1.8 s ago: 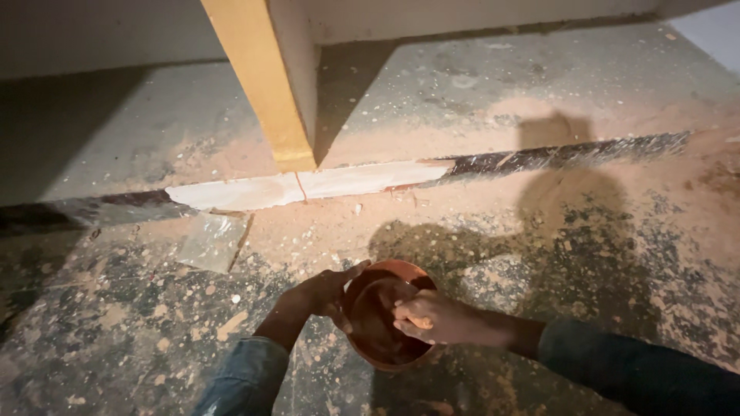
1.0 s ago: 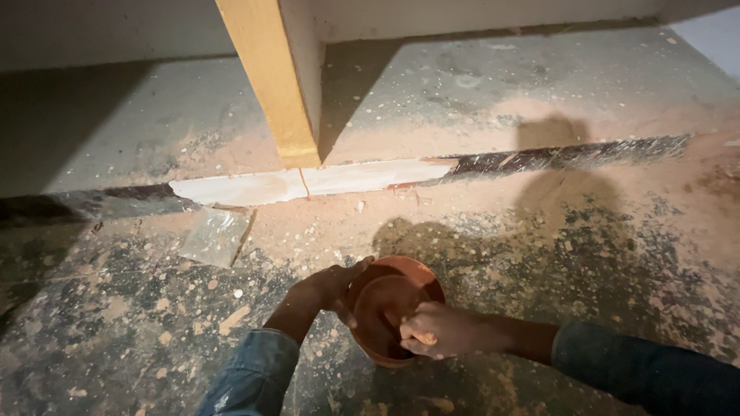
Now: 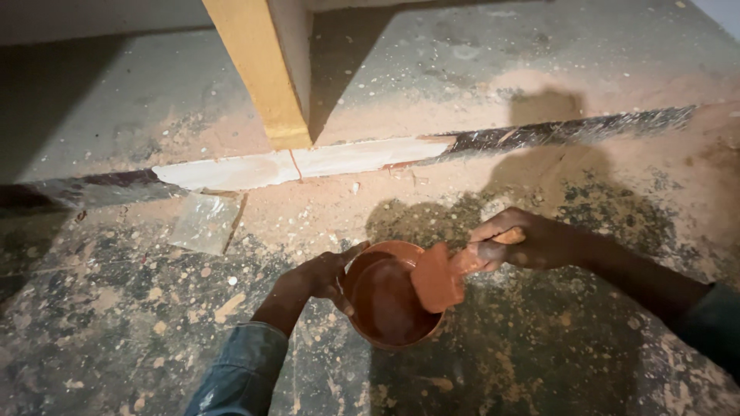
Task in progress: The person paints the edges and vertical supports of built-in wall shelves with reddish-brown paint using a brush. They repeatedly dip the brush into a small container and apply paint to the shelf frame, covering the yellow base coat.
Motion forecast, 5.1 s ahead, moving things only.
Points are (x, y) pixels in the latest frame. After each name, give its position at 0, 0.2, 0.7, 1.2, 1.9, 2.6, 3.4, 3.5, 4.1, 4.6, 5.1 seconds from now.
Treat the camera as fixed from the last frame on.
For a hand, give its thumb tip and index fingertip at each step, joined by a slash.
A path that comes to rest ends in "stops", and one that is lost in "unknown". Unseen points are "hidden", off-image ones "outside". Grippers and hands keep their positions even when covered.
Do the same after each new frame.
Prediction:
wide paintbrush with orange handle: (462, 262) (469, 259) (455, 288) (494, 355) (514, 141) outside outside outside outside outside outside
left hand: (345, 315)/(365, 241) (342, 315)/(364, 242) (345, 312)/(355, 249) (329, 301)/(331, 248) outside outside outside outside outside outside outside
right hand: (477, 251)/(488, 265) (483, 248)/(496, 263) (491, 332)/(466, 314) (532, 369)/(519, 352) (530, 8)/outside outside outside outside outside outside outside

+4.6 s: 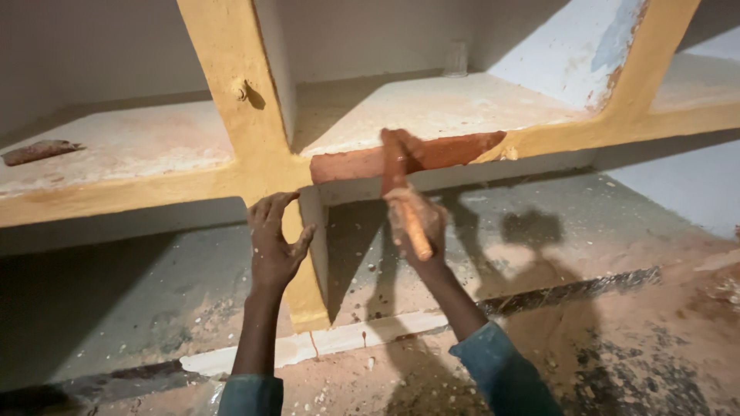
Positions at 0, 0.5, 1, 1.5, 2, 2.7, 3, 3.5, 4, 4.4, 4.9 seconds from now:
wide paintbrush with orange handle: (401, 194) (313, 224) (355, 200) (394, 195) (295, 223) (424, 194) (512, 175) (456, 195) (374, 218) (393, 207) (525, 180)
left hand: (312, 227)/(295, 194) (258, 240)/(229, 207) (267, 244)/(238, 208) (273, 239)/(247, 205) (257, 251)/(220, 202) (309, 242)/(284, 188) (325, 242)/(305, 186) (321, 244)/(292, 189) (315, 249)/(293, 191) stops
right hand: (390, 201)/(387, 197) (305, 243)/(302, 235) (357, 217)/(352, 217) (383, 209)/(381, 210) (296, 242)/(295, 244) (421, 211)/(420, 211) (508, 185)/(499, 187) (444, 203)/(445, 198) (364, 237)/(361, 237) (391, 222)/(385, 225) (521, 182)/(516, 179)

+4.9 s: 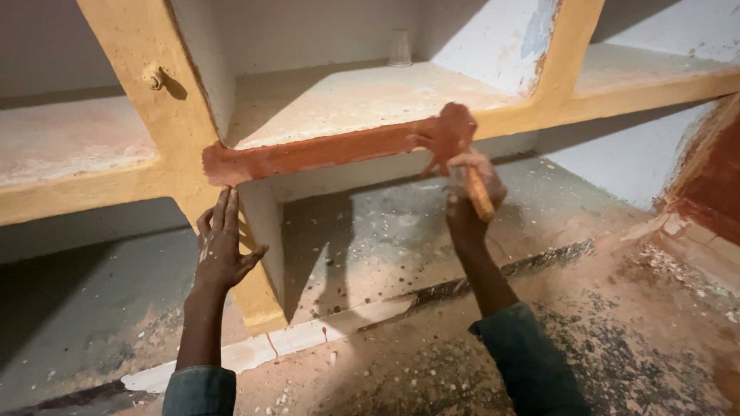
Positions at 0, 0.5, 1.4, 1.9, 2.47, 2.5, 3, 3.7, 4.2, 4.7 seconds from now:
wide paintbrush with orange handle: (465, 161) (453, 171) (397, 198) (303, 211) (250, 226) (252, 224) (401, 169) (422, 169) (417, 164) (362, 192)
left hand: (267, 251)/(234, 191) (268, 250)/(236, 193) (273, 248)/(237, 190) (258, 250)/(197, 195) (248, 250)/(187, 200) (249, 249)/(187, 199) (268, 232)/(213, 180) (270, 231)/(217, 177) (232, 232)/(170, 192) (246, 229)/(206, 192)
right hand: (460, 163)/(456, 160) (447, 174)/(444, 175) (394, 202)/(391, 200) (296, 223)/(290, 224) (247, 240)/(249, 241) (248, 239)/(250, 240) (403, 170)/(397, 165) (413, 169)/(434, 160) (399, 182)/(401, 175) (350, 202)/(348, 205)

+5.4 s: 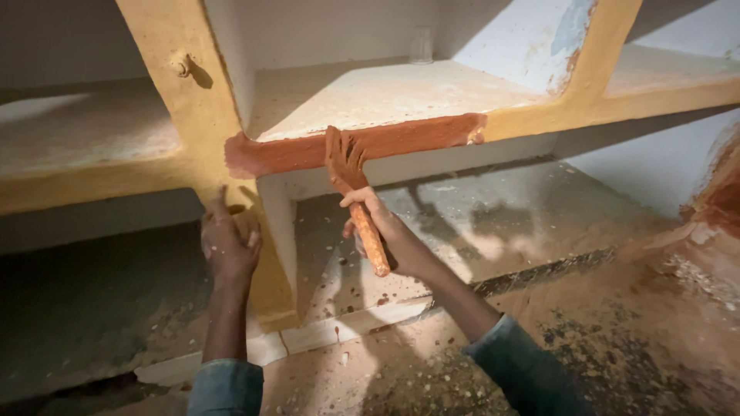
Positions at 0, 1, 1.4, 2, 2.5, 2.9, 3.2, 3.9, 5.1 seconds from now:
wide paintbrush with orange handle: (356, 201) (427, 186) (408, 192) (342, 224) (385, 212) (418, 202) (369, 213) (300, 228) (349, 211)
left hand: (253, 232)/(222, 188) (279, 215)/(239, 173) (284, 224)/(243, 172) (271, 226)/(222, 178) (277, 229)/(230, 179) (284, 214)/(241, 171) (277, 222)/(234, 179) (243, 227)/(208, 189) (251, 225)/(222, 181)
right hand: (347, 230)/(345, 200) (421, 181)/(423, 184) (404, 196)/(407, 196) (334, 240)/(344, 251) (373, 207)/(374, 219) (403, 198)/(407, 212) (352, 211)/(360, 220) (286, 232)/(300, 243) (335, 218)/(344, 230)

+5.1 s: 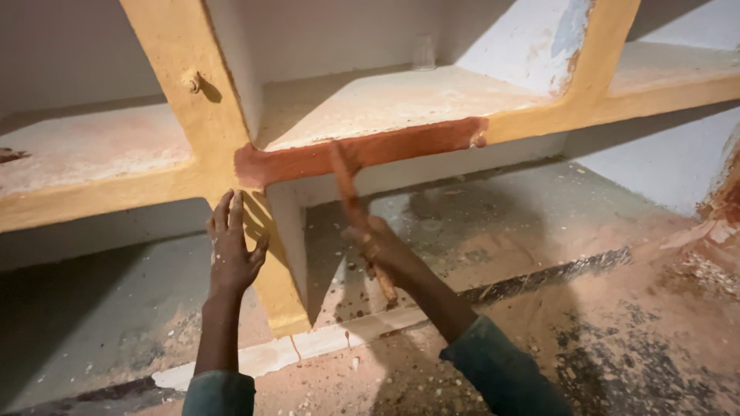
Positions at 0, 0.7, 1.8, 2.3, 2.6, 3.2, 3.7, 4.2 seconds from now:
wide paintbrush with orange handle: (360, 222) (338, 225) (181, 257) (264, 226) (329, 187) (296, 287) (287, 327) (262, 218)
left hand: (266, 236)/(239, 194) (237, 254)/(200, 207) (177, 275)/(126, 243) (203, 267)/(161, 240) (201, 271)/(170, 249) (171, 260)/(139, 233) (190, 228)/(164, 205) (127, 239)/(95, 218)
right hand: (346, 229)/(355, 241) (324, 227)/(332, 244) (155, 271)/(176, 278) (256, 220)/(254, 241) (315, 185)/(323, 204) (290, 303)/(300, 308) (281, 344)/(295, 332) (244, 229)/(281, 218)

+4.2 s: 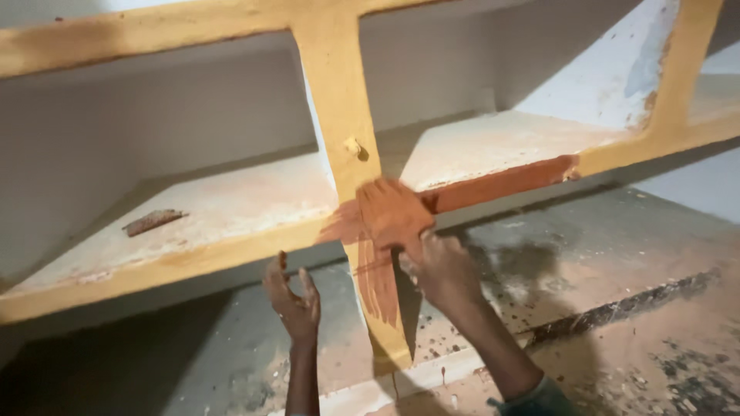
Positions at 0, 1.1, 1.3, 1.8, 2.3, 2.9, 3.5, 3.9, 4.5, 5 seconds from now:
wide paintbrush with orange handle: (414, 246) (388, 288) (387, 302) (385, 335) (403, 355) (411, 258) (384, 309) (395, 357) (398, 277) (408, 278)
left hand: (301, 269)/(280, 252) (323, 299)/(312, 261) (326, 295)/(319, 262) (341, 295)/(331, 269) (327, 296)/(317, 276) (319, 302)/(311, 284) (315, 301)/(308, 283) (323, 302)/(313, 279) (330, 303)/(312, 275) (337, 309)/(319, 279)
right hand: (404, 256)/(427, 246) (394, 308)/(387, 298) (389, 320)/(387, 316) (388, 361)/(390, 357) (395, 369)/(400, 357) (405, 276)/(396, 254) (388, 332)/(391, 327) (381, 369)/(381, 359) (394, 270)/(399, 283) (404, 286)/(412, 291)

